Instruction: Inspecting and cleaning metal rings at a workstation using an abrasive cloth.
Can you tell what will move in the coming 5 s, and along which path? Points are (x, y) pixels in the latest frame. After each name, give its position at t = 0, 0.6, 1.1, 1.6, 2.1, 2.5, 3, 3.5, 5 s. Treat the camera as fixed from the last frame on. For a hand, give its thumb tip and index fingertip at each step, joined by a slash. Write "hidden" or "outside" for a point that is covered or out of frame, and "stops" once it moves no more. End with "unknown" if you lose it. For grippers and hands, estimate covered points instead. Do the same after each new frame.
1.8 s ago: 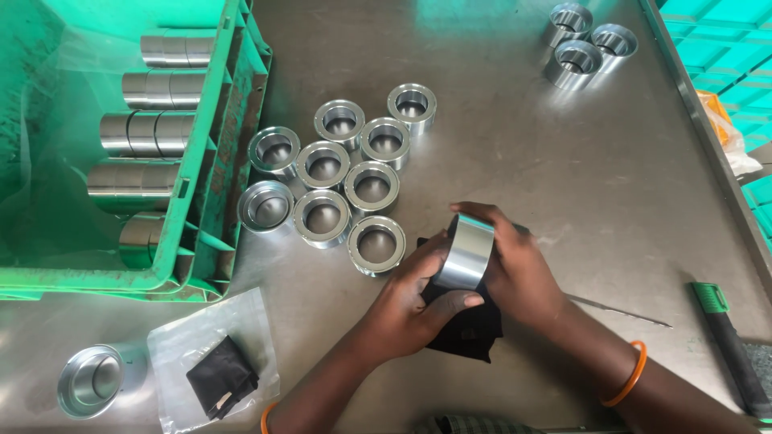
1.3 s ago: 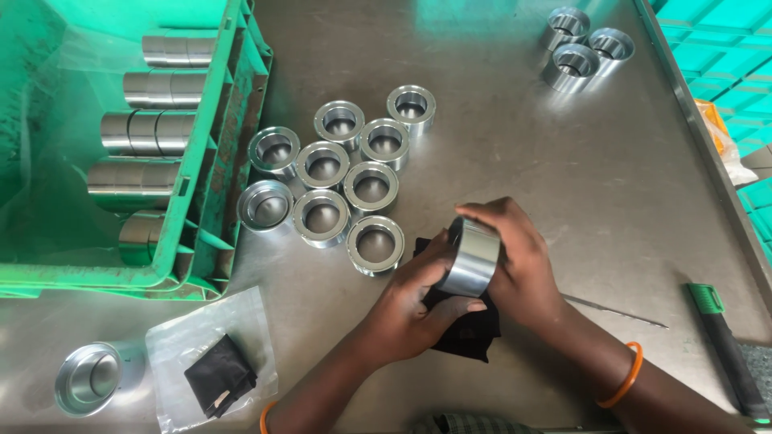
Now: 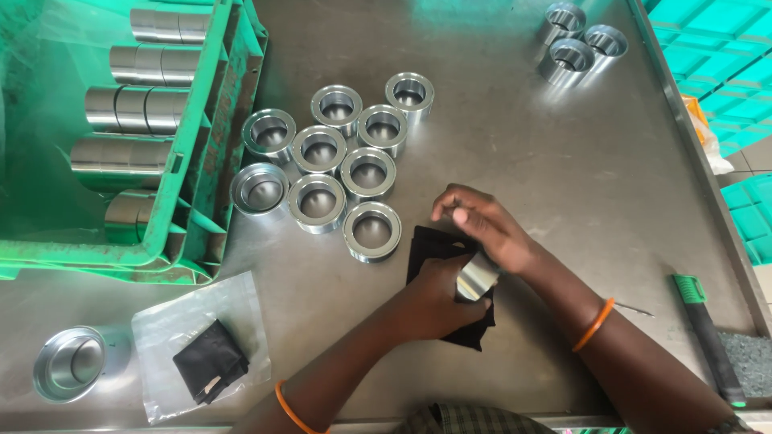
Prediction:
shiny metal ring: (476, 277) (469, 283) (464, 287) (475, 278) (476, 272) (438, 231) (458, 226) (450, 234) (435, 230)
left hand: (489, 306)/(489, 278) (478, 300)/(482, 268) (476, 299)/(476, 280) (482, 301)/(486, 276) (490, 300)/(489, 264) (455, 281)/(460, 241) (459, 275)/(452, 239) (461, 279)/(458, 250) (414, 223)/(429, 228)
right hand: (457, 210)/(437, 222) (386, 287)/(386, 250) (399, 260)/(389, 240) (435, 217)/(411, 214) (444, 217)/(443, 200) (466, 205)/(431, 200) (444, 239)/(429, 213) (454, 224)/(442, 190) (416, 238)/(430, 208)

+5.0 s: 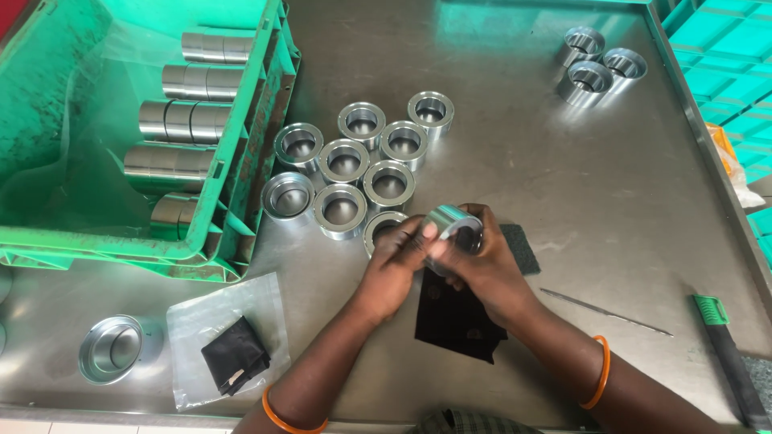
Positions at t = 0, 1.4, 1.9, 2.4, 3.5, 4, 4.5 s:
shiny metal ring: (452, 236) (432, 258) (438, 199) (442, 166) (448, 142) stops
shiny metal ring: (586, 83) (586, 83) (577, 86) (540, 165) (485, 242) (485, 240) (476, 242)
left hand: (433, 230)/(447, 236) (440, 252)/(413, 156) (464, 232)/(465, 196) (462, 188)/(461, 154) (491, 282)/(489, 258) (494, 289)/(486, 257) (491, 285)/(484, 245)
right hand: (434, 244)/(449, 217) (515, 192)/(499, 202) (557, 122)/(584, 84) (523, 185)/(532, 170) (483, 235)/(469, 199) (473, 246)/(459, 217) (475, 252)/(456, 214)

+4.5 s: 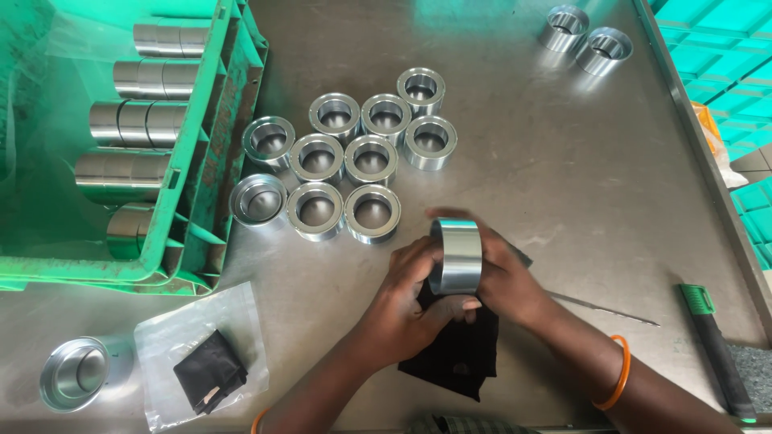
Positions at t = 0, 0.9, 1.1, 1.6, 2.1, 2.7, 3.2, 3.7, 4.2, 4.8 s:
shiny metal ring: (456, 256) (443, 261) (437, 263) (445, 264) (452, 287) (481, 306) (482, 312) (483, 318) (485, 324) (466, 306)
dark green abrasive pad: (517, 256) (517, 256) (517, 256) (517, 256) (473, 252) hidden hidden hidden hidden hidden
left hand: (473, 301)/(464, 257) (423, 274)/(445, 272) (429, 271)/(447, 276) (436, 287)/(458, 272) (478, 325)/(474, 289) (504, 334)/(497, 320) (495, 344)/(498, 316) (486, 334)/(489, 312) (488, 342)/(492, 323) (487, 341)/(479, 305)
right hand: (455, 260)/(434, 220) (448, 267)/(435, 233) (442, 270)/(431, 245) (437, 276)/(422, 254) (478, 235)/(453, 220) (442, 240)/(415, 256) (407, 317)/(380, 284) (407, 315)/(370, 275) (454, 248)/(407, 244) (450, 239)/(441, 230)

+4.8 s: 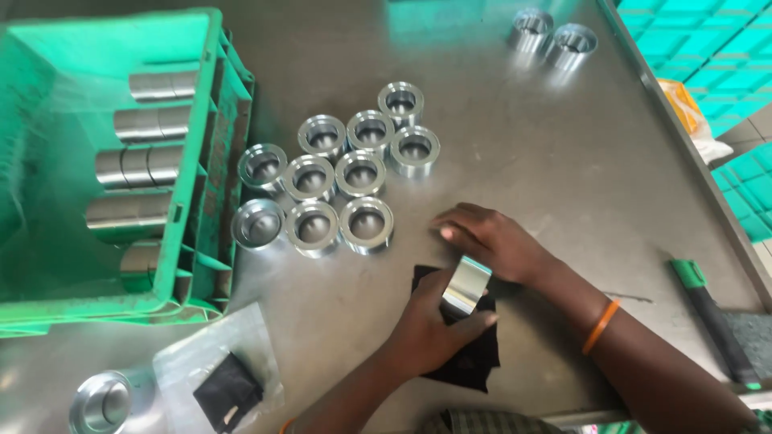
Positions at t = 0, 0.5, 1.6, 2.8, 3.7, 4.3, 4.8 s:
shiny metal ring: (466, 287) (441, 246) (434, 253) (408, 236) (430, 225) (406, 184) (397, 182)
shiny metal ring: (571, 46) (571, 46) (571, 46) (571, 46) (571, 46) (564, 53) (454, 216)
left hand: (491, 322)/(481, 289) (455, 291)/(450, 272) (441, 277)/(442, 253) (355, 223)/(405, 221) (455, 233)/(420, 150) (433, 203)/(434, 176) (443, 224)/(438, 209)
right hand: (446, 230)/(437, 223) (452, 242)/(427, 224) (447, 241)/(425, 206) (425, 274)/(413, 220) (498, 163)/(483, 162) (547, 80)/(565, 50) (472, 215)/(456, 185)

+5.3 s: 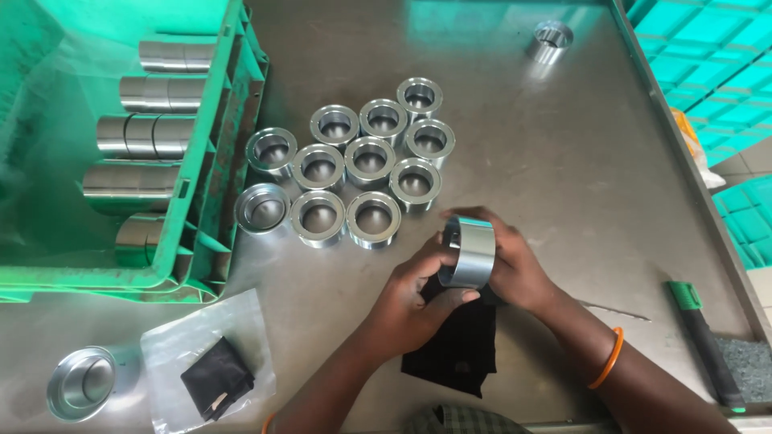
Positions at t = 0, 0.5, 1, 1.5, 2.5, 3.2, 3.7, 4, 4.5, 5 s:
shiny metal ring: (467, 252) (472, 253) (468, 254) (456, 249) (482, 307) (485, 304) (488, 302) (488, 303) stops
dark green abrasive pad: (506, 273) (506, 273) (506, 273) (506, 273) (483, 270) (479, 268) stops
left hand: (474, 294)/(470, 269) (477, 299)/(471, 270) (474, 300)/(467, 274) (472, 296)/(457, 253) (505, 339)/(497, 307) (496, 319)/(495, 296) (504, 325)/(500, 297) (496, 336)/(499, 308) (491, 322)/(495, 305) (500, 333)/(497, 314)
right hand: (457, 252)/(445, 218) (458, 254)/(451, 213) (458, 254)/(443, 230) (457, 272)/(442, 291) (486, 215)/(459, 223) (434, 279)/(390, 259) (472, 229)/(420, 225) (403, 362)/(369, 286) (423, 332)/(387, 266) (475, 249)/(419, 240)

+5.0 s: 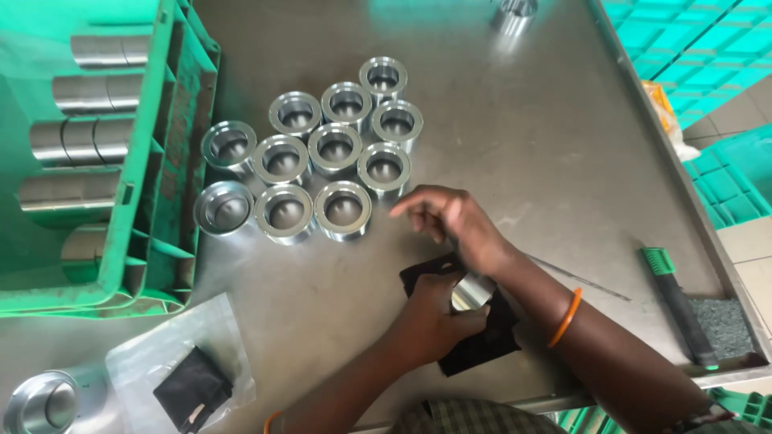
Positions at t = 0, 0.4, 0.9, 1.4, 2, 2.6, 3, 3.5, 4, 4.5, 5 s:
shiny metal ring: (472, 292) (474, 293) (475, 293) (432, 237) (445, 249) (436, 254) (390, 236) (414, 239) (378, 241) (372, 273) (347, 247)
dark green abrasive pad: (456, 250) (467, 248) (481, 247) (493, 246) stops
left hand: (485, 314)/(481, 295) (486, 318)/(484, 295) (488, 322)/(485, 307) (442, 286)/(451, 261) (457, 295)/(453, 269) (445, 286)/(446, 261) (340, 215)/(373, 226) (377, 222)/(403, 223) (312, 217)/(376, 192) (344, 251)/(350, 176) (382, 282)/(383, 241)
right hand: (453, 232)/(395, 225) (454, 247)/(394, 227) (450, 202)/(411, 212) (453, 220)/(418, 217) (443, 240)/(424, 207) (440, 239)/(425, 197) (414, 255)/(405, 198) (397, 273)/(407, 213) (400, 306)/(387, 269) (380, 374)/(358, 310) (483, 105)/(488, 74)

